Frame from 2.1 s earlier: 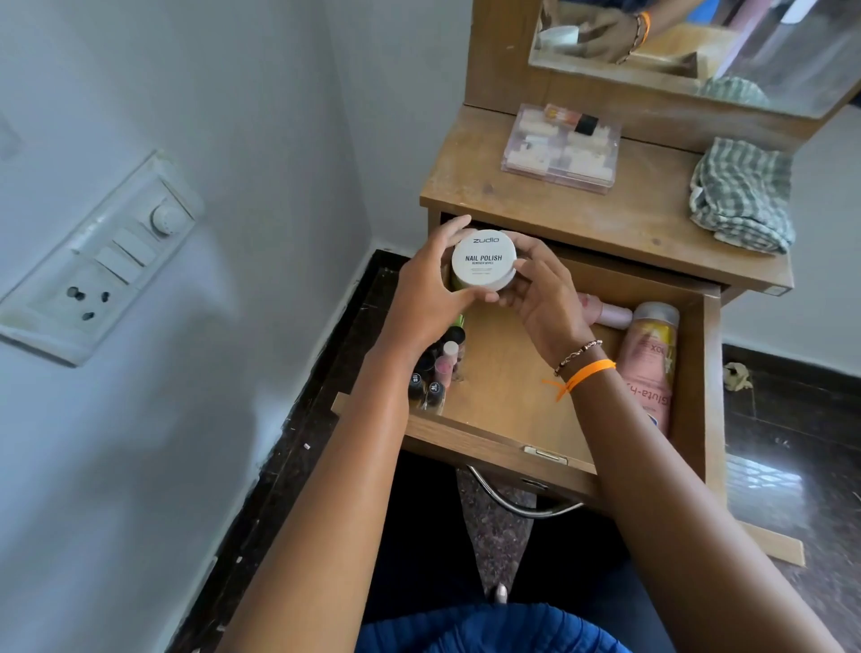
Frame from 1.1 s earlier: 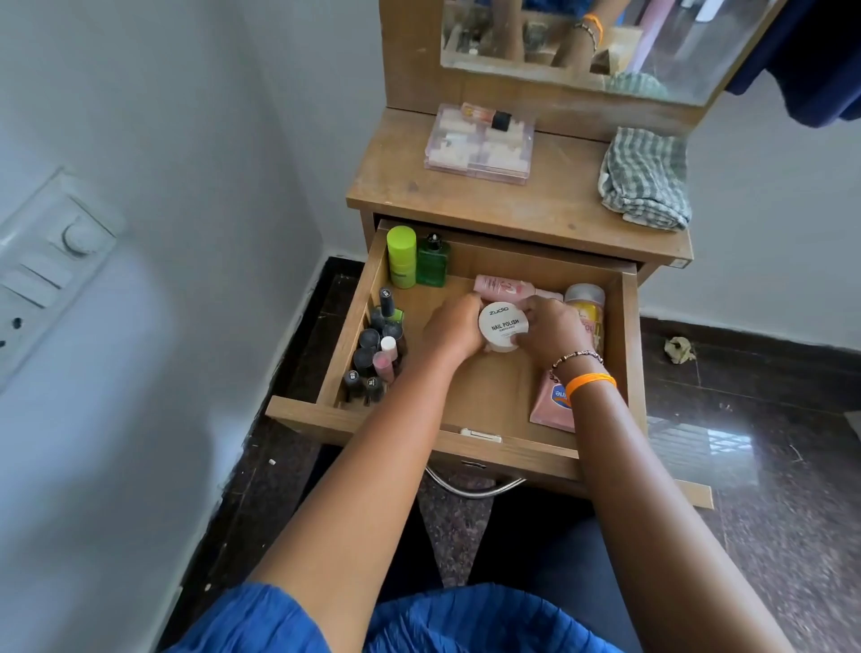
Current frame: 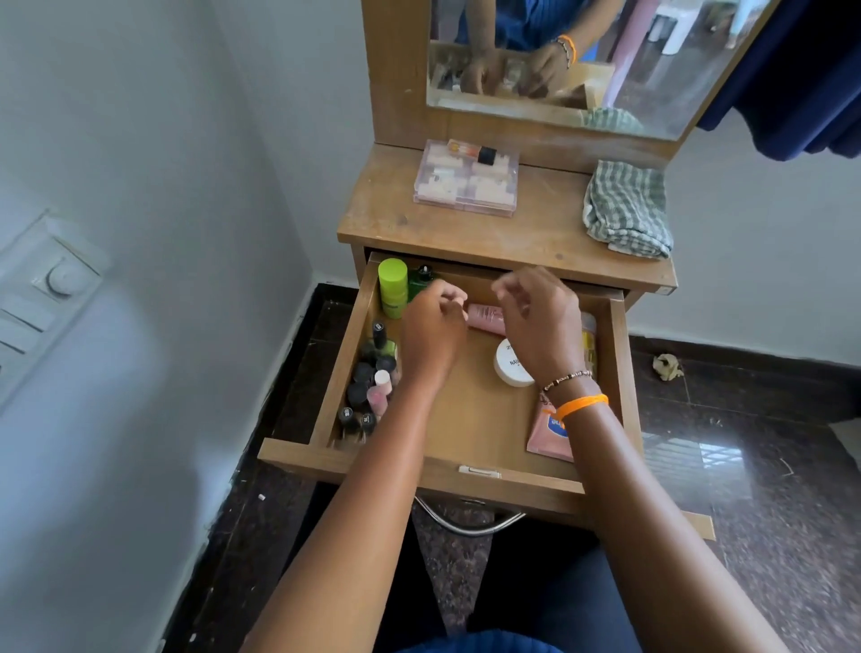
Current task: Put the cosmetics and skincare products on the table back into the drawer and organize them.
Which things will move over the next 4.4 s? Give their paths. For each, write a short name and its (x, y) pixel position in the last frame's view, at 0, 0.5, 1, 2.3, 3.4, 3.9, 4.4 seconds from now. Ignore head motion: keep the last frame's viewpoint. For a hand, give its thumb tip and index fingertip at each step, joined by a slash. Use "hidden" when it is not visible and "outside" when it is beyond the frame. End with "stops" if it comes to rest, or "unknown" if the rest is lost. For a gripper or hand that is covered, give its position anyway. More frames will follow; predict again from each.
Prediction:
peach nail polish bottle with black cap: (471, 151) (457, 147) (445, 253) (404, 349) stops
left hand: (450, 304)/(466, 301) (440, 296)/(455, 289) (406, 274)/(421, 267) (384, 328)/(378, 317) (423, 232)/(423, 217) (412, 176)/(405, 193) (435, 160)/(434, 169)
right hand: (506, 291)/(497, 294) (479, 174)/(469, 144) (447, 262)/(447, 256) (408, 364)/(403, 350) (525, 227)/(515, 208) (519, 221)/(513, 219) (519, 201)/(519, 230)

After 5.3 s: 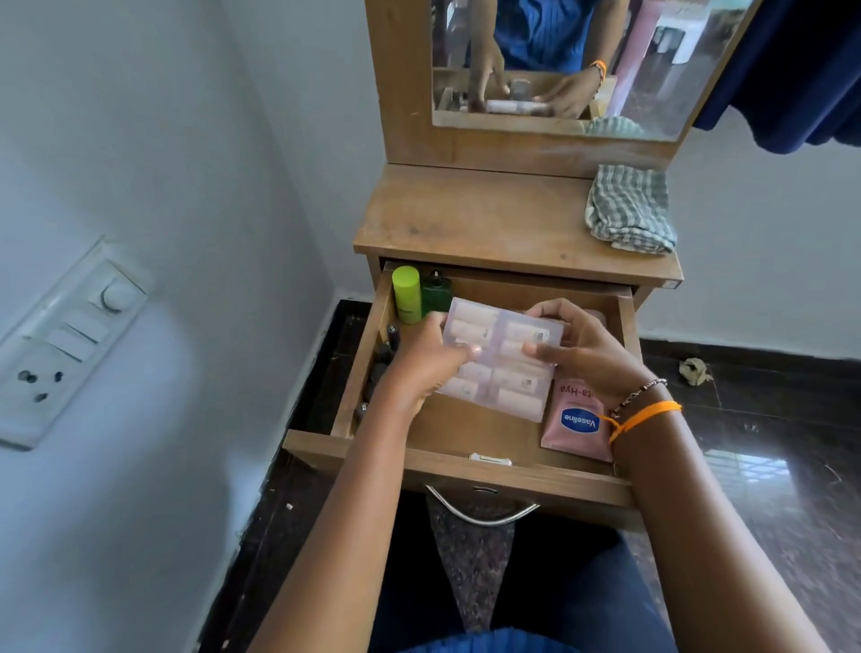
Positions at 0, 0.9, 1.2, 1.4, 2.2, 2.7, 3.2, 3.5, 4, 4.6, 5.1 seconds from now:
clear plastic compartment case: (498, 358) (498, 417) stops
left hand: (478, 345)/(463, 315) (483, 379)/(479, 369) (475, 386)/(476, 369) (475, 389)/(475, 372) (507, 429)/(487, 371) (501, 428)/(486, 367) (500, 427)/(489, 370) (499, 424)/(484, 368) (501, 425)/(485, 366) (478, 382)/(452, 357) (481, 387)/(453, 364)
right hand: (524, 351)/(527, 321) (554, 362)/(514, 331) (541, 374)/(502, 339) (541, 372)/(504, 337) (553, 360)/(534, 331) (580, 342)/(584, 306) (569, 376)/(577, 336) (511, 361)/(511, 328) (544, 366)/(516, 336) (500, 325)/(468, 307) (496, 322)/(482, 320)

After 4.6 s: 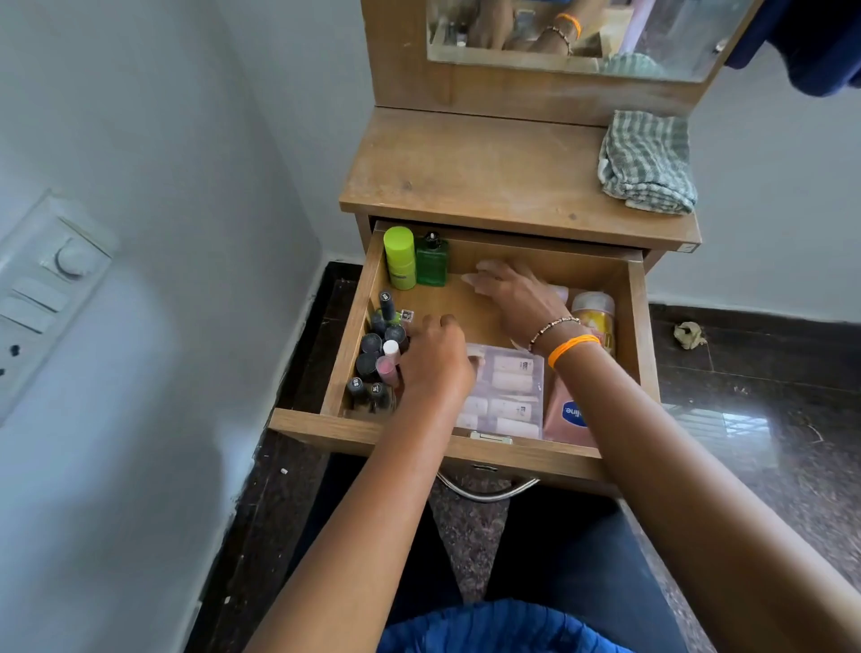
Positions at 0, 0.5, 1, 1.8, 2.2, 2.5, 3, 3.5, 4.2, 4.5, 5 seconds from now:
round white nail polish remover jar: (528, 329) (528, 329) (528, 329) (521, 326) (518, 326) (518, 326) (518, 326) (518, 326) (510, 312) (552, 286) (539, 283)
left hand: (477, 352)/(449, 326) (480, 358)/(450, 333) (489, 358)/(460, 327) (492, 371)/(468, 324) (505, 370)/(495, 308) (510, 370)/(508, 314) (507, 370)/(493, 308) (506, 372)/(484, 310) (497, 371)/(469, 321) (497, 431)/(492, 340) (490, 429)/(507, 332)
right hand: (501, 292)/(467, 272) (497, 289)/(481, 285) (585, 288)/(564, 281) (526, 341)/(526, 304) (556, 296)/(532, 271) (556, 293)/(532, 272) (562, 298)/(537, 268) (558, 298)/(539, 281) (482, 316)/(527, 293) (547, 265)/(568, 284) (535, 266)/(558, 282)

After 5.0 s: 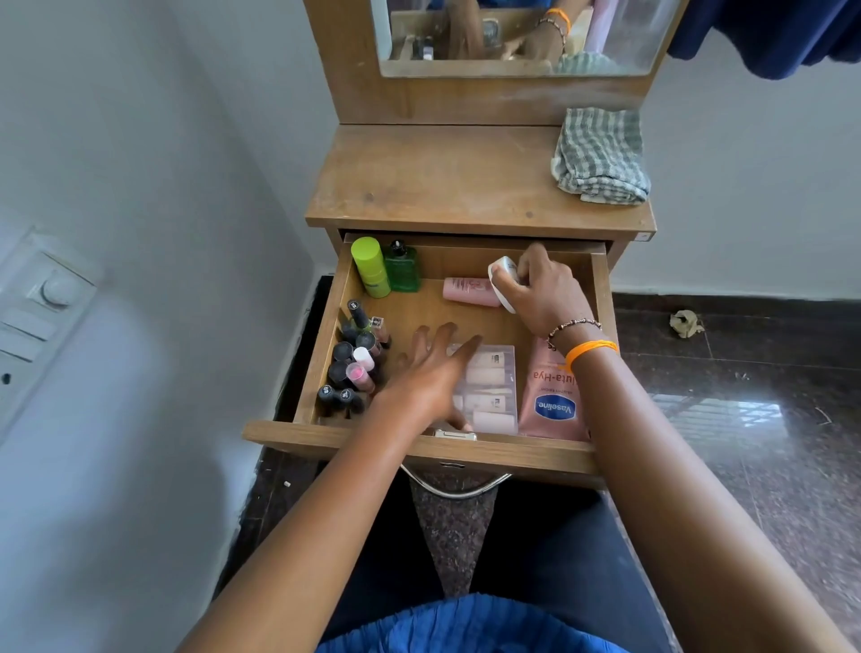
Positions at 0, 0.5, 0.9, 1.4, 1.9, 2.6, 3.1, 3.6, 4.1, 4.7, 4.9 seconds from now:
round white nail polish remover jar: (503, 281) (505, 274) (505, 276) (501, 287) (481, 393) (486, 407) stops
clear plastic compartment case: (470, 388) (470, 343) (472, 340) (479, 341) (479, 336) (479, 342) (479, 342) (472, 341) (473, 340) (459, 338) (459, 338)
pink Vaseline lotion tube: (554, 370) (554, 370) (554, 370) (554, 370) (554, 370) (543, 378) (545, 364) (539, 352) (539, 352) (532, 342) (532, 342)
left hand: (464, 427)/(477, 332) (465, 371)/(482, 320) (464, 368)/(485, 320) (472, 365)/(489, 321) (426, 337)/(447, 308) (458, 372)/(458, 322) (454, 373)/(459, 318) (455, 374)/(449, 325) (448, 369)/(450, 322) (454, 402)/(457, 357) (424, 474)/(435, 435)
right hand: (496, 265)/(521, 279) (498, 259)/(526, 271) (497, 264)/(523, 272) (493, 279)/(518, 283) (484, 411)/(453, 367) (530, 347)/(519, 318) (548, 324)/(550, 291) (535, 351)/(535, 282) (540, 341)/(536, 278) (490, 401)/(471, 373) (488, 448)/(477, 431)

